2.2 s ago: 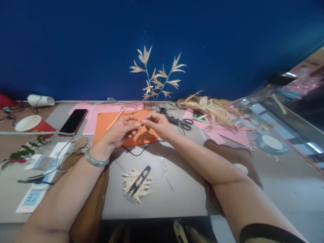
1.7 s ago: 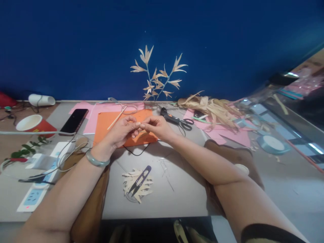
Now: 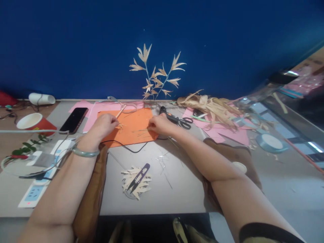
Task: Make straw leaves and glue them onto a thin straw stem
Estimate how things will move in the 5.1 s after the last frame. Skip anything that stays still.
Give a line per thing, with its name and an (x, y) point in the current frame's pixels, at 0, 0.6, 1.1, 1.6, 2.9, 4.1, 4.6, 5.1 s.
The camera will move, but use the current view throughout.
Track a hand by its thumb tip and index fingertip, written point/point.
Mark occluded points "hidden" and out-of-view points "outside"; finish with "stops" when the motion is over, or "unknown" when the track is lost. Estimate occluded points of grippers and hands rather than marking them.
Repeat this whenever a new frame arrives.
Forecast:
thin straw stem piece: (140, 131) (140, 131) (141, 131) (142, 130) (139, 128) (140, 119) (137, 124) (139, 123)
left hand: (117, 123)/(117, 126) (118, 127)/(119, 126) (135, 131)/(137, 130) (137, 131)/(138, 134) (136, 126)/(137, 127) (139, 120)/(138, 123) (139, 122)/(136, 126) (141, 125)/(139, 125)
right hand: (150, 127)/(150, 129) (151, 128)/(149, 130) (147, 129)/(147, 131) (145, 127)/(146, 129) (141, 126)/(142, 127) (144, 115)/(147, 119) (138, 124)/(139, 126) (138, 120)/(142, 122)

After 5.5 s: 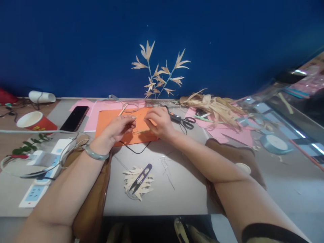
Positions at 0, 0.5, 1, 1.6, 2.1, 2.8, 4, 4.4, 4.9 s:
thin straw stem piece: (137, 120) (139, 126) (142, 125) (142, 125) (142, 122) (141, 122) (142, 122) (143, 123) (141, 125)
left hand: (138, 118)/(134, 122) (143, 122)/(138, 127) (145, 127)/(143, 126) (143, 126)/(141, 128) (143, 122)/(140, 124) (145, 122)/(140, 118) (142, 127)/(138, 127) (144, 126)/(143, 126) (142, 128)/(139, 128)
right hand: (146, 119)/(146, 122) (139, 125)/(139, 127) (139, 121)/(144, 123) (141, 120)/(145, 122) (143, 117)/(146, 120) (140, 120)/(142, 123) (143, 118)/(147, 120) (142, 120)/(145, 123) (142, 122)/(144, 124)

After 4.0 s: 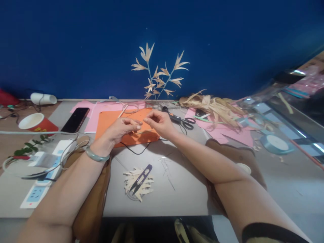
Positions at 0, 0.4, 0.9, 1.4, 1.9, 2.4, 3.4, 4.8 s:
left hand: (142, 128)/(138, 128) (144, 127)/(143, 127) (142, 129)/(139, 129) (140, 121)/(138, 123) (143, 125)/(141, 127) (145, 128)/(143, 128) (143, 127)/(141, 129) (140, 121)/(140, 122)
right hand: (143, 119)/(147, 121) (142, 121)/(145, 124) (142, 123)/(144, 125) (145, 118)/(146, 121) (141, 126)/(140, 127) (140, 123)/(145, 126) (142, 122)/(144, 124) (143, 122)/(146, 122)

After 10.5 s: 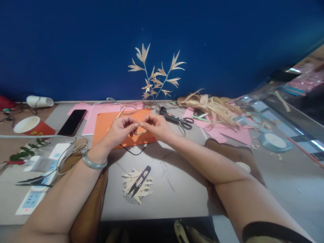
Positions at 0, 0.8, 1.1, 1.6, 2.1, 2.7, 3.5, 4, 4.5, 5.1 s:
left hand: (141, 124)/(137, 126) (140, 124)/(137, 126) (142, 126)/(141, 127) (138, 127)/(138, 128) (140, 125)/(138, 125) (136, 125)/(133, 128) (137, 126)/(134, 130) (136, 120)/(137, 124) (137, 124)/(137, 127) (137, 119)/(138, 125)
right hand: (137, 123)/(143, 125) (141, 124)/(145, 125) (139, 126)/(142, 128) (142, 125)/(144, 128) (143, 122)/(145, 123) (143, 124)/(144, 123) (141, 125)/(141, 126) (140, 123)/(140, 125) (141, 119)/(145, 124) (143, 117)/(146, 120)

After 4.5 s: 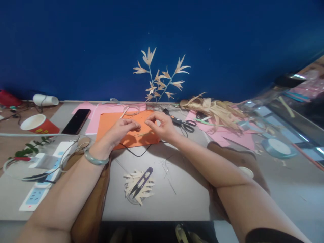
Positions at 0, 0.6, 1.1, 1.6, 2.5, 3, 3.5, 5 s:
left hand: (140, 125)/(140, 128) (140, 120)/(141, 126) (143, 120)/(142, 131) (142, 122)/(140, 128) (146, 128)/(144, 131) (143, 124)/(140, 124) (144, 126)/(140, 128) (146, 129)/(144, 131)

